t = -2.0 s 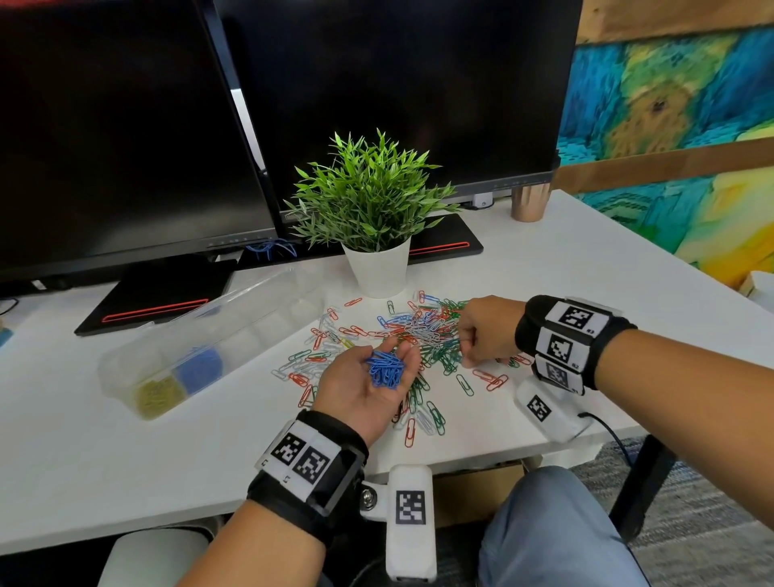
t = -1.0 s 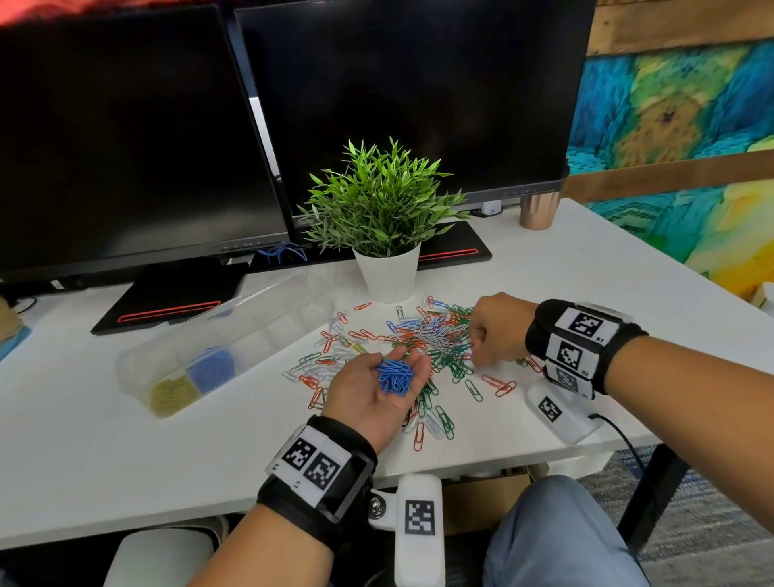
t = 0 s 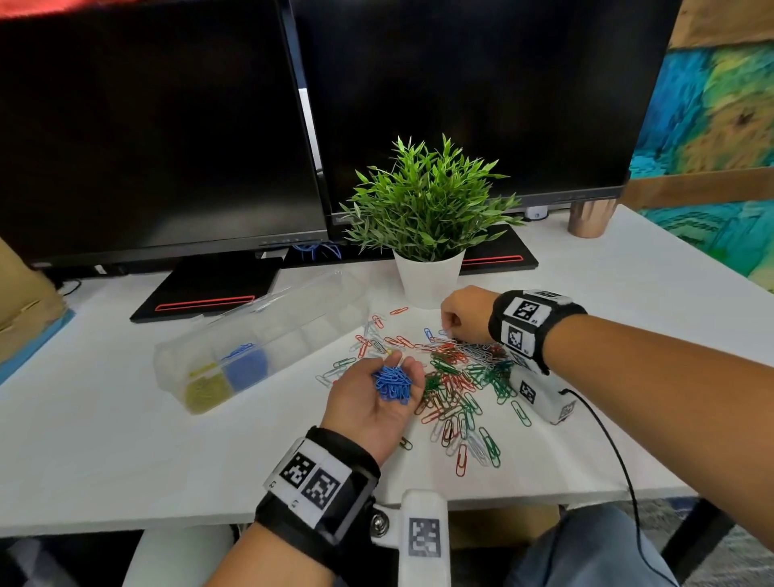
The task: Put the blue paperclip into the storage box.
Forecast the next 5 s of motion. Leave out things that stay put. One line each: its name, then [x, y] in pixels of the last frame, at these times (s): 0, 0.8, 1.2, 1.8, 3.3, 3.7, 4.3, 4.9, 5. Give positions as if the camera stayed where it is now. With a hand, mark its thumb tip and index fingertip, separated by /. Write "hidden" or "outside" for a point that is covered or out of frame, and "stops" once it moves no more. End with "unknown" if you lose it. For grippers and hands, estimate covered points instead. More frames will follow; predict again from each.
large bunch of blue paperclips: [392, 384] [405, 381] [402, 379] [363, 385] hidden hidden hidden hidden hidden
left hand: [392, 359]/[405, 353] [402, 356]/[424, 351] [399, 349]/[414, 346] [360, 354]/[370, 355] unknown
right hand: [451, 327]/[449, 331] [425, 336]/[419, 343] [409, 324]/[405, 334] [418, 333]/[433, 322] unknown

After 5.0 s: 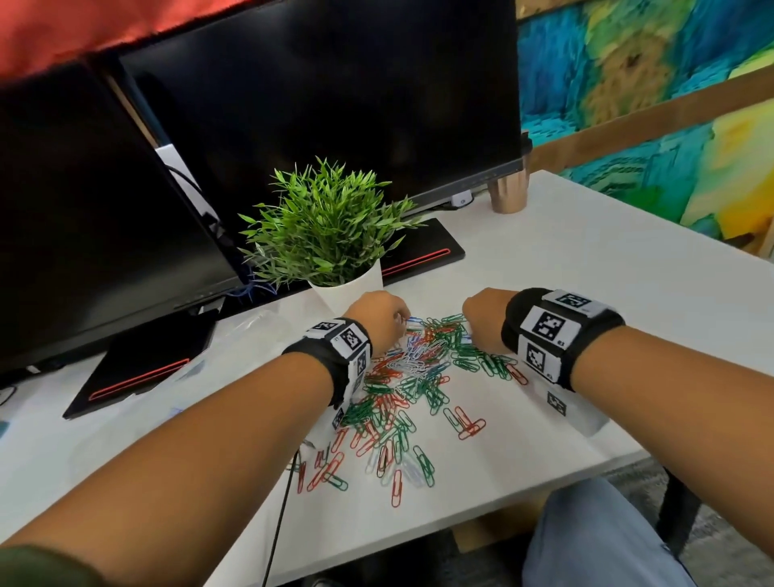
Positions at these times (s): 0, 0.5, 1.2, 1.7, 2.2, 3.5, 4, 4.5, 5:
small bunch of blue paperclips: hidden hidden hidden [398, 341] hidden hidden hidden hidden [343, 336]
left hand: [399, 318]/[407, 314] [404, 320]/[402, 323] [374, 322]/[385, 318] [412, 355]/[410, 341] [385, 353]/[380, 359] [356, 318]/[349, 314] [378, 348]/[374, 345] [386, 349]/[373, 349] [353, 331]/[352, 328]
right hand: [476, 329]/[482, 333] [448, 308]/[461, 308] [455, 318]/[433, 317] [437, 329]/[447, 331] [449, 338]/[455, 344] [403, 330]/[402, 335] [394, 332]/[389, 336] [401, 333]/[410, 327] [400, 321]/[407, 323]

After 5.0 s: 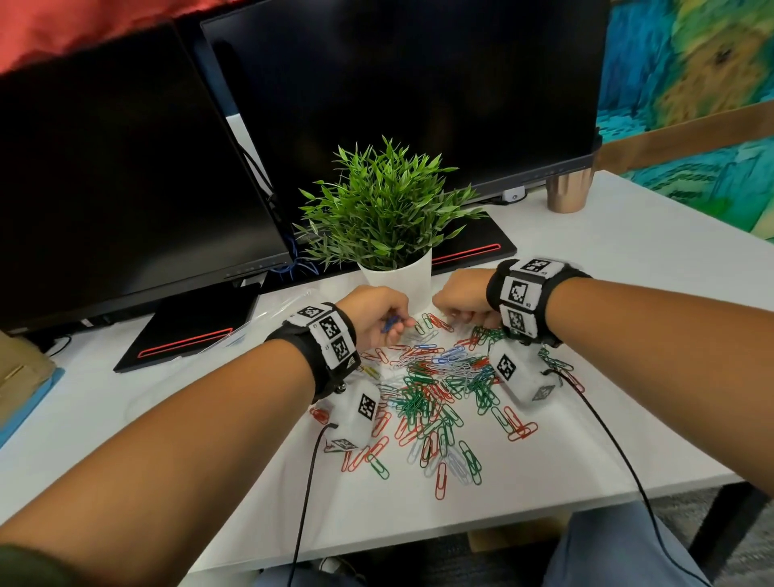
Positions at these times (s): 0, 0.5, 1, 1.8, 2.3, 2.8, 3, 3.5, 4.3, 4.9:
small bunch of blue paperclips: hidden [452, 291] hidden hidden hidden hidden hidden hidden hidden [490, 297]
left hand: [400, 318]/[401, 315] [423, 337]/[420, 337] [426, 342]/[432, 340] [417, 353]/[405, 356] [396, 324]/[394, 324] [430, 337]/[423, 345] [443, 351]/[443, 348] [432, 341]/[424, 351] [443, 356]/[437, 352] [449, 359]/[428, 354]
right hand: [450, 312]/[459, 315] [471, 291]/[444, 281] [444, 345]/[447, 342] [455, 332]/[459, 330] [445, 331]/[440, 329] [450, 334]/[463, 333] [444, 312]/[465, 324] [472, 315]/[469, 321] [456, 336]/[461, 342] [488, 294]/[485, 285]

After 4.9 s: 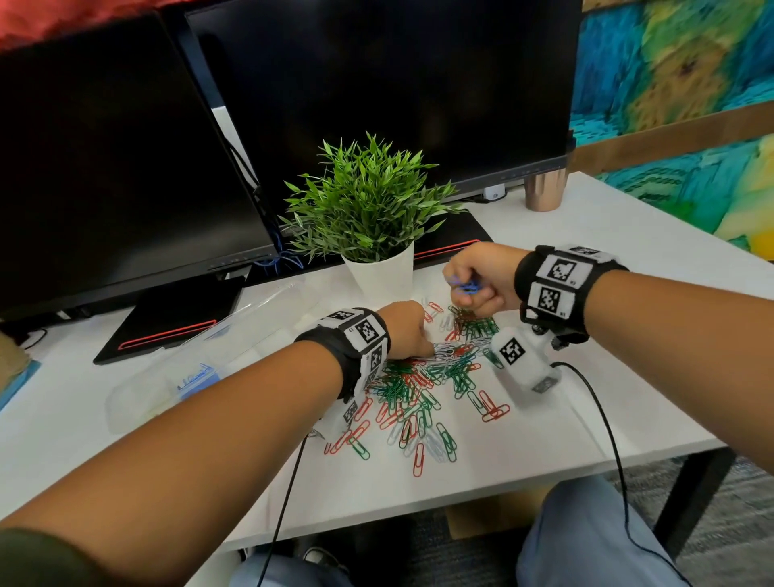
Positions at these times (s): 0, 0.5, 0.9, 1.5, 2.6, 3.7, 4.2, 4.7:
small bunch of blue paperclips: hidden hidden [380, 300] hidden hidden hidden hidden [365, 309]
small bunch of blue paperclips: [467, 287] [479, 276] hidden hidden hidden hidden hidden hidden
left hand: [429, 348]/[408, 342] [418, 317]/[412, 334] [384, 298]/[390, 298] [449, 351]/[445, 356] [418, 337]/[431, 336] [441, 347]/[441, 338] [424, 306]/[421, 315] [374, 308]/[378, 303]
right hand: [465, 285]/[463, 276] [494, 282]/[489, 264] [439, 300]/[461, 302] [458, 320]/[454, 325] [457, 349]/[448, 348] [463, 344]/[463, 348] stops

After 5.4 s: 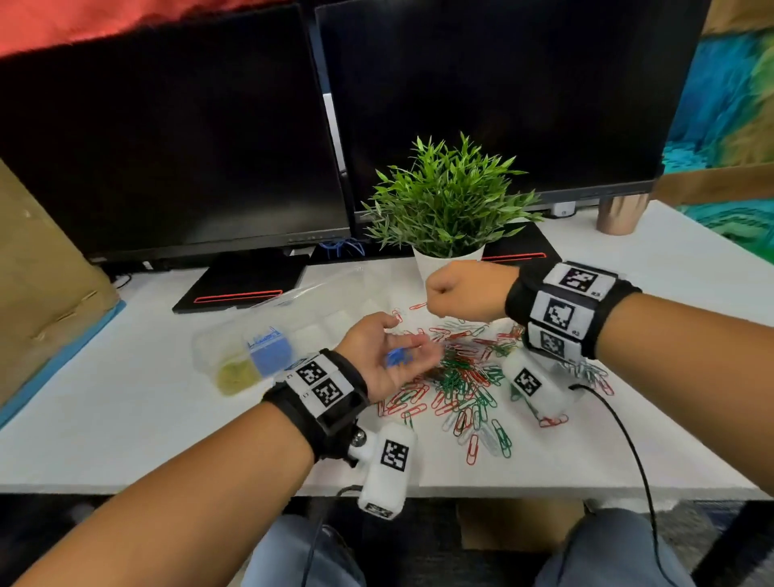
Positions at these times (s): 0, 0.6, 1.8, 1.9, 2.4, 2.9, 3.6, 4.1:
small bunch of blue paperclips: [395, 357] [363, 349] hidden hidden hidden hidden hidden hidden
left hand: [406, 324]/[431, 342] [359, 322]/[375, 319] [317, 289]/[325, 295] [360, 324]/[366, 331] [404, 371]/[399, 373] [404, 367]/[402, 370] [401, 374]/[392, 379] [404, 335]/[409, 335]
right hand: [426, 302]/[449, 310] [373, 301]/[351, 316] [436, 379]/[431, 374] [447, 370]/[438, 369] [442, 369]/[446, 365] [436, 372]/[437, 369] [443, 343]/[442, 348] [417, 331]/[414, 327]

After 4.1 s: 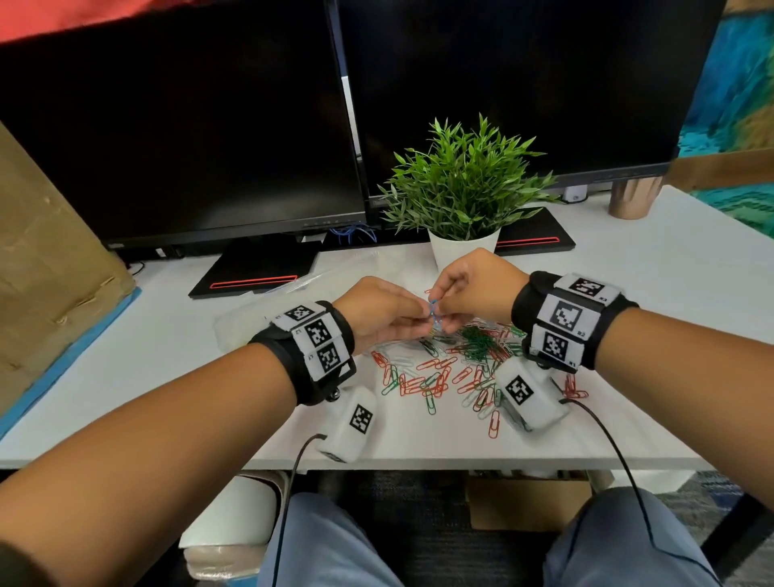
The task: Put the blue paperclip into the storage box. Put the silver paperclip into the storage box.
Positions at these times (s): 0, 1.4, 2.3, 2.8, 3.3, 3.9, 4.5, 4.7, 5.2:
bunch of silver paperclips: hidden hidden hidden [369, 314] [399, 325] [402, 306] [396, 322] [389, 326] [404, 301]
left hand: [426, 315]/[430, 315] [351, 298]/[357, 306] [384, 342]/[370, 338] [372, 307]/[384, 298] [415, 342]/[412, 324] [413, 310]/[409, 313] [406, 318]/[407, 322] [405, 318]/[408, 320] [398, 305]/[410, 304]
right hand: [438, 311]/[435, 307] [536, 336]/[521, 325] [530, 322]/[518, 312] [530, 324]/[519, 314] [529, 324]/[519, 316] [528, 323]/[519, 317] [453, 319]/[437, 316] [458, 308]/[447, 315] [421, 297]/[416, 300]

